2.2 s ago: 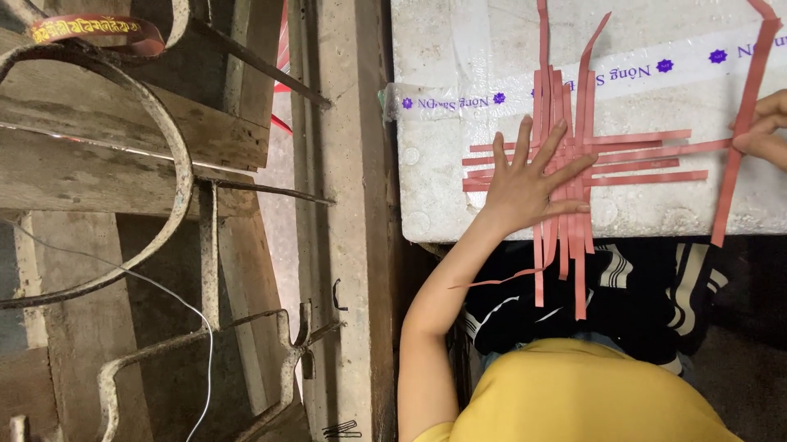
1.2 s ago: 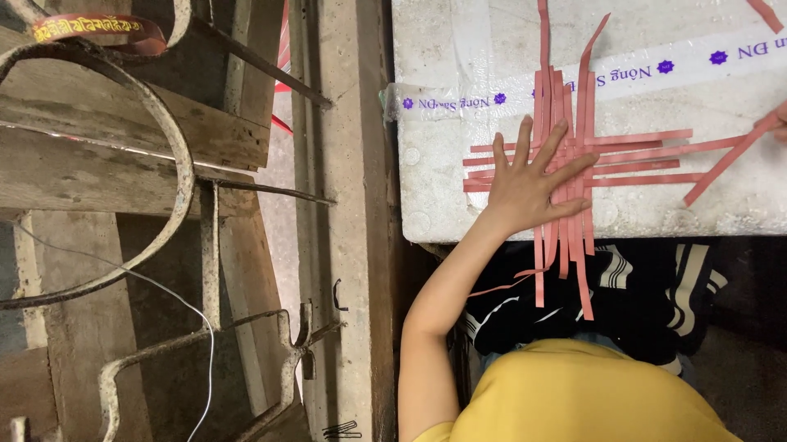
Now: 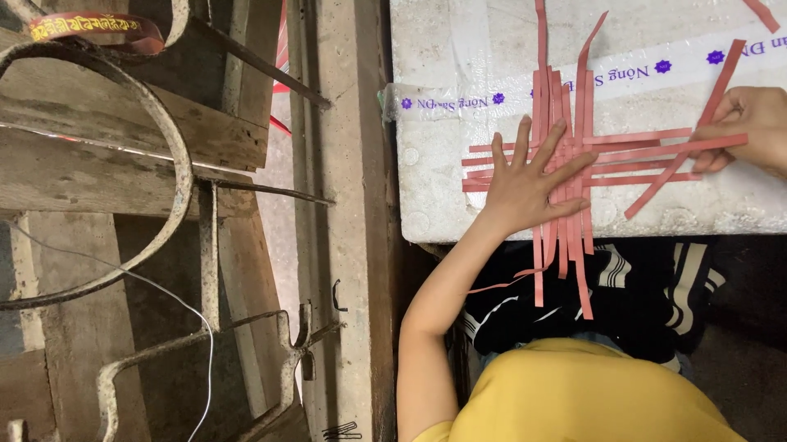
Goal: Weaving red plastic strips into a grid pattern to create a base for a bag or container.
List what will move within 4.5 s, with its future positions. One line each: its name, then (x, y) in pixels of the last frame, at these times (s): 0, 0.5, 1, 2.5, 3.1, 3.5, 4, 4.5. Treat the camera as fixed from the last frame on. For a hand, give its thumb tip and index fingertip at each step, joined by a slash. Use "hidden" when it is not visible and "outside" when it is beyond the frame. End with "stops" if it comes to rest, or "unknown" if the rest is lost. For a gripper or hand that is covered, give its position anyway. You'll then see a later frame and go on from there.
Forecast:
short red plastic strip: (697, 135) (709, 136) (711, 140) (681, 147) (661, 159) (655, 147) (659, 145) (663, 139)
right hand: (687, 136)/(707, 131) (701, 141)/(692, 154) (694, 143)/(696, 157) (678, 153)/(688, 143) (659, 148)/(673, 151) (653, 143)/(681, 144) (656, 143)/(679, 148) (655, 145)/(671, 146)

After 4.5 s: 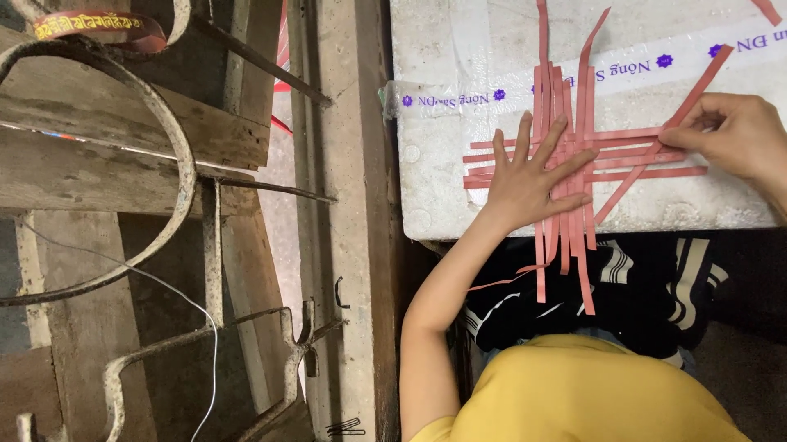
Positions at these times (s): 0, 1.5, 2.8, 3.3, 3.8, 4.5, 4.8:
short red plastic strip: (668, 134) (682, 130) (656, 134) (647, 132) (606, 137) (607, 144) (603, 145)
right hand: (659, 139)/(676, 140) (680, 127)/(689, 119) (646, 121)/(658, 114) (642, 114)/(655, 133) (609, 117)/(602, 134) (616, 197)/(609, 127) (603, 200)/(608, 139)

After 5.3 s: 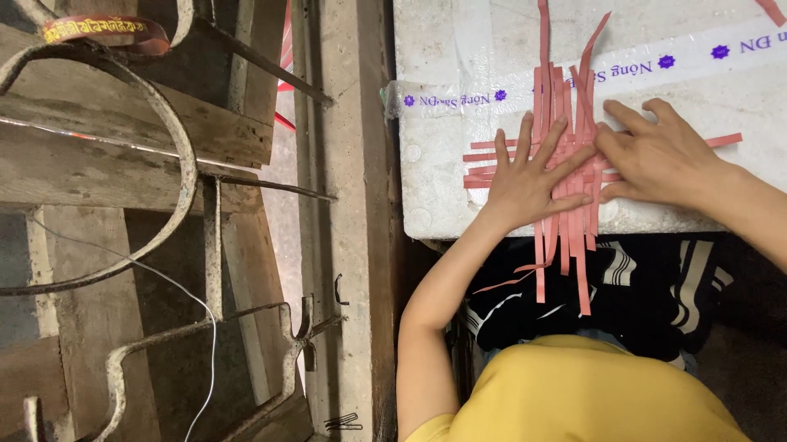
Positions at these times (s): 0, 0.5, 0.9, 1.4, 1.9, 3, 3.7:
left hand: (589, 205)/(593, 144) (588, 204)/(595, 150) (589, 202)/(596, 149) (590, 204)/(595, 147) (589, 203)/(569, 129) (591, 207)/(555, 121) (593, 209)/(603, 151)
right hand: (600, 202)/(611, 146) (607, 135)/(610, 118) (606, 114)/(607, 132) (604, 188)/(602, 130) (603, 191)/(602, 143) (601, 195)/(597, 145) (597, 192)/(598, 133)

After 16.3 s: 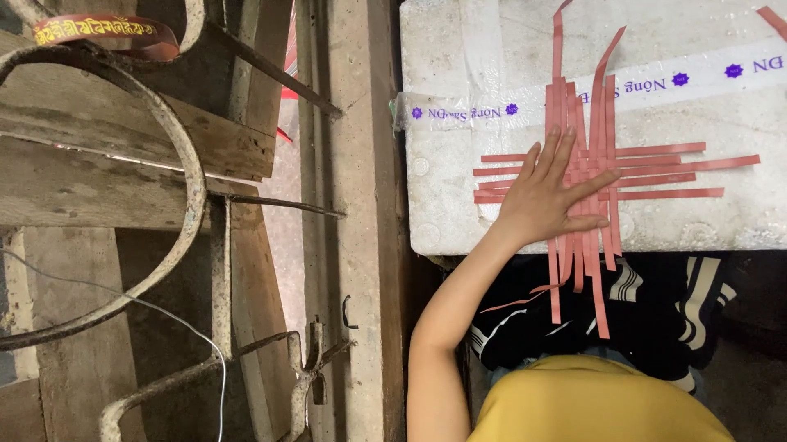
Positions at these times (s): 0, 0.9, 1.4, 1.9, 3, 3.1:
long bent red plastic strip: hidden hidden (705, 121) (644, 121) (649, 65) (643, 67)

